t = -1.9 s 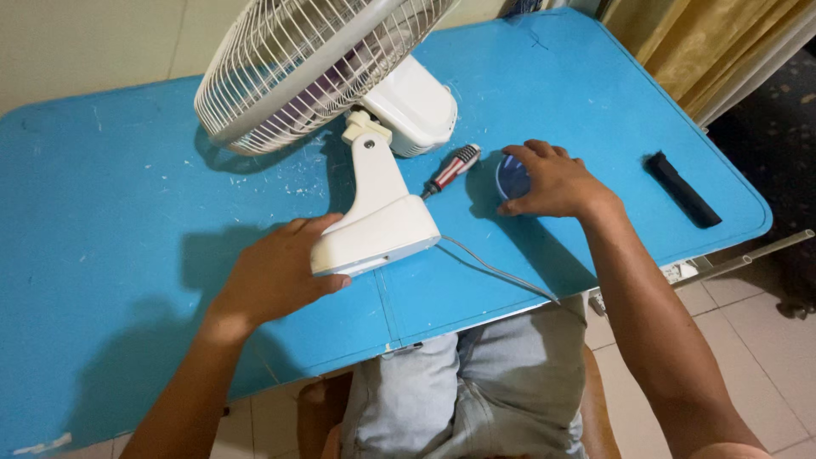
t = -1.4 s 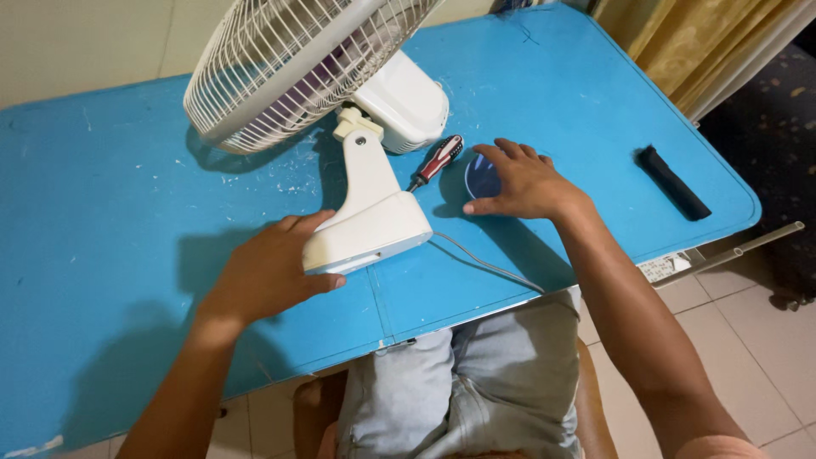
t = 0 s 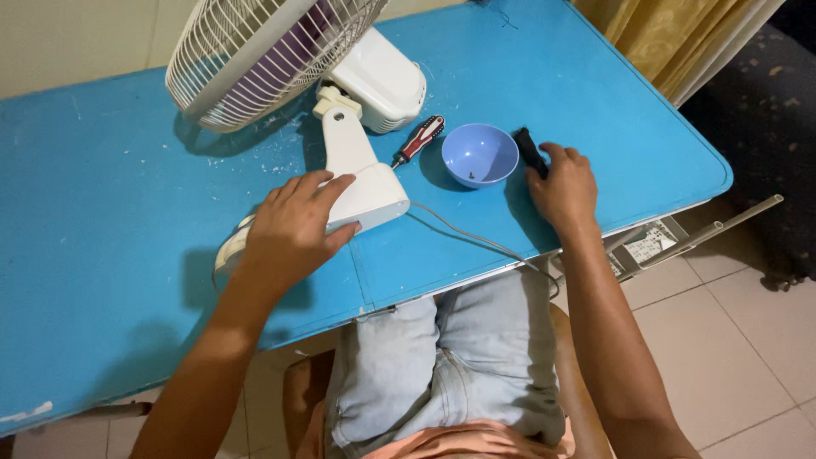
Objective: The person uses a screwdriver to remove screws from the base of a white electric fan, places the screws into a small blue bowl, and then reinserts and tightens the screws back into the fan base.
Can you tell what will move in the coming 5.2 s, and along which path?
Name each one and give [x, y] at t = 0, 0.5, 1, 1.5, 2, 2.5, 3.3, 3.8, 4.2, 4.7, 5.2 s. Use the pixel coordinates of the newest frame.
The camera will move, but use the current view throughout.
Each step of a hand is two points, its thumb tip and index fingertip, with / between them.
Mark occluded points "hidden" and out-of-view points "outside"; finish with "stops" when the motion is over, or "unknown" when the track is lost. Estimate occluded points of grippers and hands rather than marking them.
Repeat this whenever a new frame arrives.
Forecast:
small metal screw: [472, 175] [472, 175] hidden hidden hidden [400, 205] [396, 220] [398, 215] [396, 214] [405, 216] [380, 196]
left hand: [353, 230]/[350, 177] [463, 196]/[468, 180] [476, 185]/[477, 176] [478, 176]/[477, 172] [437, 176]/[447, 172] [385, 212]/[394, 198] [385, 228]/[393, 212] [334, 228]/[315, 184] [336, 227]/[318, 179] [326, 207]/[302, 163] [312, 196]/[288, 153]
right hand: [534, 168]/[543, 145] [491, 188]/[490, 172] [492, 200]/[489, 190] [493, 196]/[489, 187] [486, 194]/[487, 172] [411, 208]/[410, 189] [404, 216]/[400, 209] [405, 211]/[402, 206] [406, 211]/[402, 207] [415, 215]/[411, 207] [389, 189]/[385, 166]

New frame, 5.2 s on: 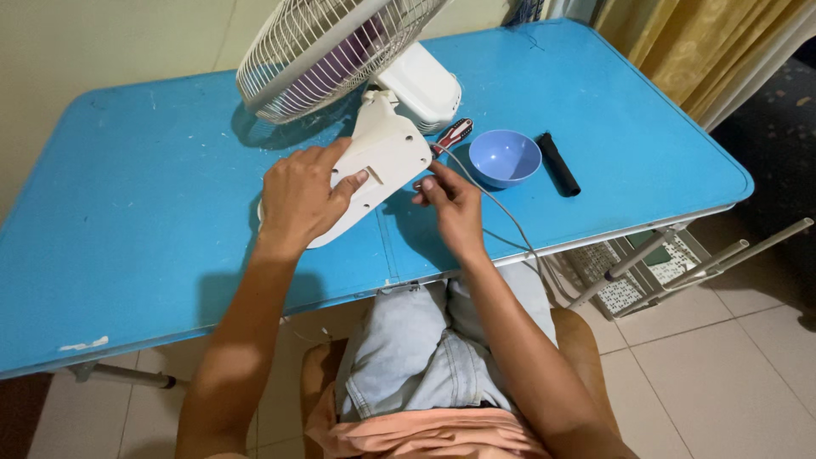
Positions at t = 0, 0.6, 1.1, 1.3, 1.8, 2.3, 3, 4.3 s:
small metal screw: [418, 185] [424, 181] [429, 177] [431, 175] [420, 165] [429, 153] [443, 134] [448, 128]
left hand: [363, 177]/[346, 140] [377, 179]/[360, 142] [388, 210]/[399, 130] [389, 199]/[402, 127] [394, 186]/[398, 135] [395, 196]/[383, 194] [416, 150]/[435, 122] [422, 147]/[438, 127]
right hand: [426, 180]/[424, 160] [421, 183]/[412, 177] [427, 178]/[416, 173] [438, 173]/[433, 153] [425, 159]/[415, 151] [426, 146]/[415, 136] [443, 136]/[437, 112] [451, 129]/[457, 120]

